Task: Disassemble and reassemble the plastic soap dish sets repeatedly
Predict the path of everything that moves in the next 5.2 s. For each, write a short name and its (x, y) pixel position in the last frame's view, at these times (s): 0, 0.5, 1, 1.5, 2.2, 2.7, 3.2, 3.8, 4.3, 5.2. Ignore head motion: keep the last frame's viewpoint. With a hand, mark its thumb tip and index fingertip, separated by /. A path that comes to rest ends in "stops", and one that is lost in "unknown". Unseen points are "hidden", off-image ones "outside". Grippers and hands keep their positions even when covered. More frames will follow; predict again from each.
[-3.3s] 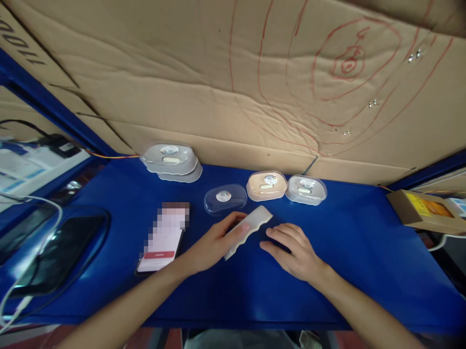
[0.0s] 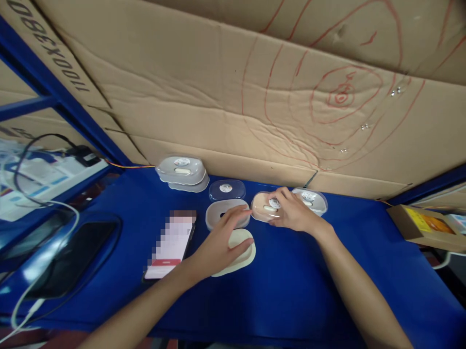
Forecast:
cream soap dish base: (234, 253) (234, 253) (234, 253) (234, 253) (234, 253) (234, 253) (234, 253) (230, 248) (228, 250) (219, 246)
clear soap dish lid: (269, 205) (271, 199) (263, 192) stops
peach slotted soap dish insert: (268, 208) (259, 230) (265, 241) (262, 232) (268, 214) (270, 213) (270, 213) (270, 213) (270, 214) (267, 210)
cream soap dish base: hidden hidden (263, 263) (259, 248) (278, 280) (268, 247) (270, 246) (270, 249) (273, 251) (275, 248)
left hand: (250, 237)/(251, 212) (255, 247)/(249, 212) (253, 272)/(252, 218) (255, 258)/(252, 214) (254, 329)/(272, 245) (263, 271)/(260, 225) (252, 246)/(253, 223) (250, 256)/(254, 226) (248, 246)/(253, 220) (251, 249)/(259, 231)
right hand: (275, 221)/(271, 203) (274, 216)/(272, 195) (267, 203)/(261, 188) (267, 266)/(247, 217) (272, 234)/(259, 204) (276, 274)/(246, 227) (282, 263)/(254, 228) (281, 268)/(250, 231) (265, 242)/(253, 220) (307, 215)/(303, 185)

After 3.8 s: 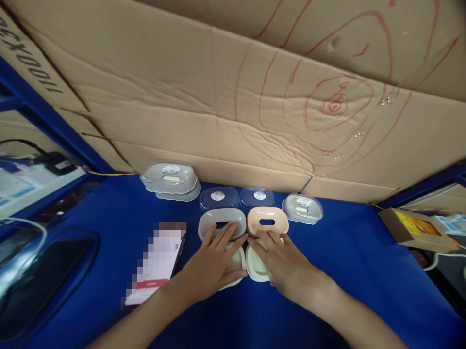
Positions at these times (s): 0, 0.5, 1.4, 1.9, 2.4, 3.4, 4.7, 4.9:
cream soap dish base: (224, 266) (221, 268) (213, 268) stops
clear soap dish lid: (303, 205) (303, 205) (300, 203) (264, 254) (294, 203) stops
light gray slotted soap dish insert: (302, 209) (302, 209) (300, 208) (263, 269) (262, 267) (256, 259) (305, 230) (305, 230)
cream soap dish base: hidden hidden hidden (265, 294) (262, 293) (252, 285) (262, 269) (284, 265)
left hand: (246, 271)/(249, 237) (243, 259)/(248, 231) (247, 264)/(255, 243) (237, 239)/(269, 247) (239, 237)/(264, 247) (235, 235)/(264, 244) (243, 243)/(269, 251) (249, 259)/(272, 256)
right hand: (278, 281)/(245, 243) (261, 254)/(248, 230) (302, 222)/(297, 191) (261, 288)/(246, 224) (289, 215)/(288, 193) (255, 301)/(240, 229) (275, 306)/(265, 243) (297, 294)/(285, 242)

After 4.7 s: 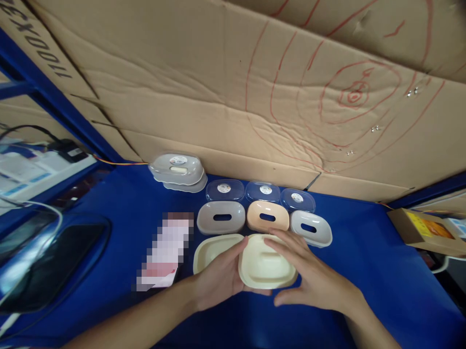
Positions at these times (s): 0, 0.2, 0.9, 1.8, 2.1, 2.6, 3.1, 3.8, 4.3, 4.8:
gray slotted soap dish insert: (221, 217) (221, 217) (221, 217) (224, 217) (224, 217) (227, 241) (227, 256) (226, 248) (229, 247) (231, 245)
cream soap dish base: (268, 262) (289, 259) (331, 270) (327, 263) stops
left hand: (249, 235)/(275, 244) (256, 251)/(278, 249) (248, 239)/(264, 240) (233, 230)/(236, 202) (233, 230)/(235, 202) (238, 257)/(235, 222) (236, 272)/(235, 241) (236, 266)/(244, 246) (238, 267)/(247, 248) (228, 264)/(248, 250)
right hand: (279, 297)/(271, 237) (301, 287)/(291, 237) (342, 288)/(324, 248) (278, 304)/(260, 284) (266, 318)/(251, 293) (263, 317)/(251, 288) (265, 302)/(256, 283) stops

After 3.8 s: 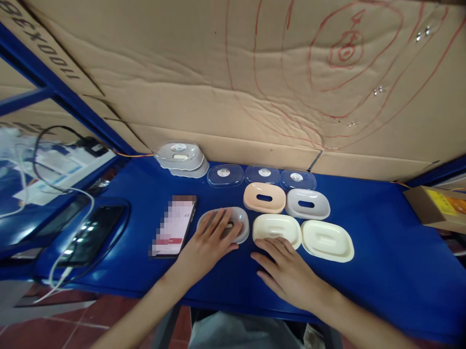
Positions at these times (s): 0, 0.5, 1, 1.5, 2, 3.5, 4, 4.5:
clear soap dish lid: (225, 174) (225, 174) (225, 174) (225, 174) (227, 175) (231, 218) (231, 220) (223, 176)
gray slotted soap dish insert: (224, 225) (225, 223) (226, 222) (229, 223) (229, 223) (229, 223) (231, 225) (224, 182)
left hand: (235, 241)/(241, 224) (235, 241)/(243, 225) (226, 239)/(244, 227) (240, 245)/(246, 216) (236, 187)/(237, 164) (239, 235)/(243, 208) (238, 236)/(241, 207) (234, 189)/(235, 169)

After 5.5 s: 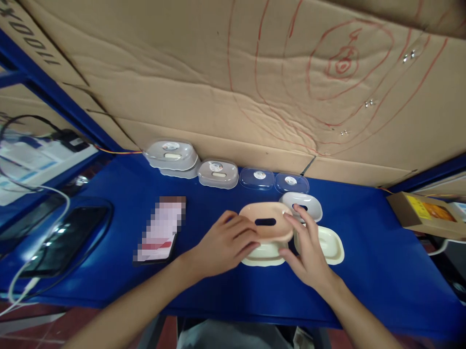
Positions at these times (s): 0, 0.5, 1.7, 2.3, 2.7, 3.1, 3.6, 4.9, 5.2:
clear soap dish lid: (257, 177) (257, 177) (256, 195) (257, 219) (255, 224) (255, 221) (254, 223) (258, 173) (258, 173)
peach slotted soap dish insert: (266, 222) (264, 247) (243, 230) (256, 226) (255, 228) (254, 226) (253, 228) (258, 177) (258, 177)
cream soap dish base: (265, 251) (265, 251) (238, 249) (253, 246) (253, 245) (252, 244) (251, 246) (257, 187) (257, 187)
cream soap dish base: (324, 245) (324, 245) (324, 245) (324, 245) (324, 245) (324, 245) (324, 245) (263, 234) (251, 251)
left hand: (257, 241)/(256, 241) (254, 270)/(271, 239) (229, 249)/(243, 216) (248, 251)/(246, 197) (249, 251)/(249, 201) (248, 249)/(249, 200) (248, 248)/(249, 200) (264, 238)/(269, 208) (242, 278)/(263, 224)
right hand: (280, 244)/(283, 218) (273, 241)/(266, 231) (257, 209)/(257, 186) (261, 242)/(262, 208) (261, 254)/(262, 211) (265, 241)/(266, 209) (258, 252)/(262, 211) (284, 226)/(278, 223) (291, 218)/(290, 206)

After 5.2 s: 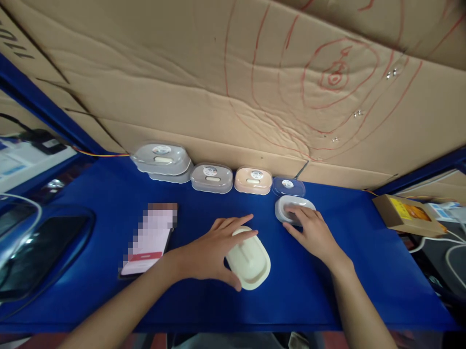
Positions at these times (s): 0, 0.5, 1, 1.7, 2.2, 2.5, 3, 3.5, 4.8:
clear soap dish lid: (288, 186) (288, 186) (288, 186) (288, 186) (289, 187) (287, 198) (279, 208) (255, 227) (288, 193)
light gray slotted soap dish insert: (294, 211) (272, 229) (261, 234) (254, 229) (252, 224) (250, 222) (247, 221) (250, 230) (287, 198)
cream soap dish base: (248, 258) (254, 235) (253, 249) (253, 248) (252, 241) (251, 239) (249, 240) (250, 246) (287, 207)
left hand: (240, 286)/(260, 230) (258, 257)/(249, 203) (260, 260)/(256, 211) (251, 228)/(241, 201) (240, 222)/(236, 202) (235, 221)/(234, 202) (233, 214)/(237, 200) (235, 208)/(245, 205) (219, 200)/(221, 178)
right hand: (287, 223)/(286, 211) (267, 244)/(266, 226) (258, 253)/(252, 232) (256, 248)/(249, 228) (283, 209)/(287, 189) (282, 212)/(286, 197) (276, 221)/(283, 199) (258, 251)/(258, 219) (294, 210)/(293, 193)

